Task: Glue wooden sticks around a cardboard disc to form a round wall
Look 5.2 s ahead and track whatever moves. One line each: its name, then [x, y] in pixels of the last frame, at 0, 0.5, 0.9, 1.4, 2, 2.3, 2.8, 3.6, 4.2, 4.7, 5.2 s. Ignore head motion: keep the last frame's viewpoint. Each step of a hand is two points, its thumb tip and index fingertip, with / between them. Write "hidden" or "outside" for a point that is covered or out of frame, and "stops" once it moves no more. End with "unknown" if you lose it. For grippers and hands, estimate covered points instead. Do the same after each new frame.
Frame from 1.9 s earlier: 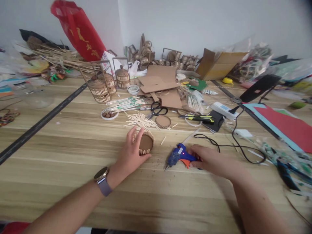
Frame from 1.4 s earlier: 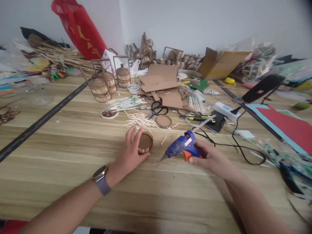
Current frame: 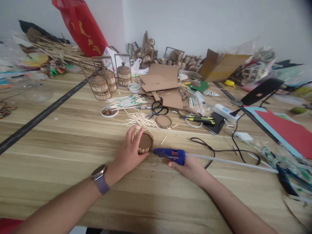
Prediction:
blue hot glue gun: [172, 155] [171, 155] [171, 155] [182, 161] [175, 172] stops
short wooden stick: [163, 140] [163, 140] [163, 140] [163, 140] [163, 140] [162, 139] [159, 143] [153, 151] [150, 150] hidden hidden
right hand: [166, 161]/[163, 156] [166, 162]/[163, 158] [166, 162]/[164, 158] [182, 167]/[182, 171] [171, 144]/[167, 145] [164, 138]/[162, 137] [168, 139]/[164, 139] [156, 150]/[153, 154] [151, 148]/[150, 151] [150, 148]/[151, 150] [153, 148]/[150, 147]

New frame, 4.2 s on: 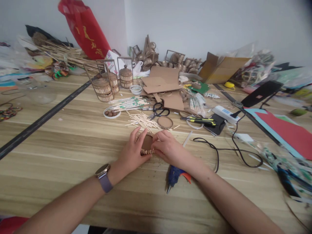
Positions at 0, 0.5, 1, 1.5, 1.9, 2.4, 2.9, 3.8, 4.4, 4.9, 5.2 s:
blue hot glue gun: [175, 174] [175, 174] [175, 174] [178, 168] [181, 163] [184, 143] [175, 152] [173, 153] [178, 152] [179, 169] [179, 169]
short wooden stick: [176, 127] [176, 127] [176, 127] [176, 127] [176, 127] [176, 127] [176, 127] [176, 127] [176, 127] [176, 127] [171, 134]
right hand: [153, 149]/[152, 151] [152, 148]/[153, 150] [155, 148]/[152, 147] [199, 177]/[192, 171] [192, 167]/[189, 163] [177, 152]/[178, 153] [169, 159]/[165, 153] [167, 159]/[166, 157] [171, 160]/[171, 159] [184, 134]/[184, 136] [175, 126]/[174, 125]

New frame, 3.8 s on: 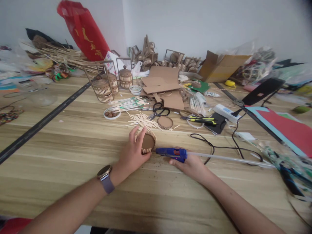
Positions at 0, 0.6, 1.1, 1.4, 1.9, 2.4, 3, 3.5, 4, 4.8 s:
blue hot glue gun: [174, 153] [178, 151] [180, 169] stops
smartphone: [216, 124] [216, 124] [216, 124] [216, 124] [216, 124] [216, 124] [216, 124] [218, 120] [217, 118] [230, 126]
short wooden stick: [176, 126] [176, 126] [176, 126] [171, 133] [162, 148] [153, 149] hidden hidden hidden hidden
right hand: [168, 159]/[167, 157] [172, 160]/[171, 159] [184, 134]/[184, 136] [175, 126]/[174, 125] [165, 148]/[162, 150] [154, 148]/[152, 150] [152, 149]/[150, 147] [210, 125]/[216, 128] [207, 113]/[210, 113] [247, 126]/[226, 118]

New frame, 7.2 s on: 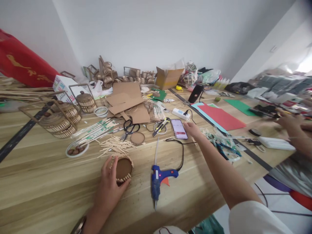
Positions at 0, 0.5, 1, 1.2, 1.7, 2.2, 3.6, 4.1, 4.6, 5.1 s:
blue hot glue gun: [158, 177] [157, 178] [157, 174] [154, 163] [154, 165] [142, 168] [150, 165] [147, 170] stops
left hand: [126, 173]/[117, 155] [126, 175]/[117, 155] [128, 178]/[117, 155] [127, 178]/[118, 156] [130, 181]/[120, 156] [130, 186]/[119, 156] [127, 175]/[115, 154] stops

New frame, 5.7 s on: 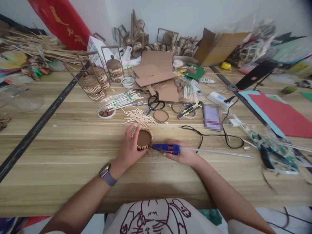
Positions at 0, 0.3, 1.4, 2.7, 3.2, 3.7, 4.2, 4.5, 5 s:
blue hot glue gun: [168, 149] [168, 149] [165, 160] stops
right hand: [162, 154]/[165, 153] [162, 154]/[165, 153] [157, 122]/[157, 123] [152, 144]/[151, 148] [147, 143]/[149, 145] [146, 143]/[146, 144] [148, 144]/[147, 145] [147, 145]/[147, 145] [161, 142]/[159, 138]

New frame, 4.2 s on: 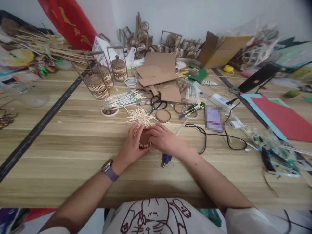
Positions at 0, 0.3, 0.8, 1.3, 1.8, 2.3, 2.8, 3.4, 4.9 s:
blue hot glue gun: [166, 159] [166, 159] [166, 159] [172, 150] [187, 137] [171, 146] [170, 147] [169, 147] [175, 148]
right hand: [150, 143]/[149, 143] [149, 143]/[149, 144] [163, 141]/[161, 137] [184, 154]/[180, 151] [180, 146]/[182, 146] [166, 151]/[166, 148] [166, 150]/[169, 150] [164, 150]/[169, 151] [175, 148]/[183, 156]

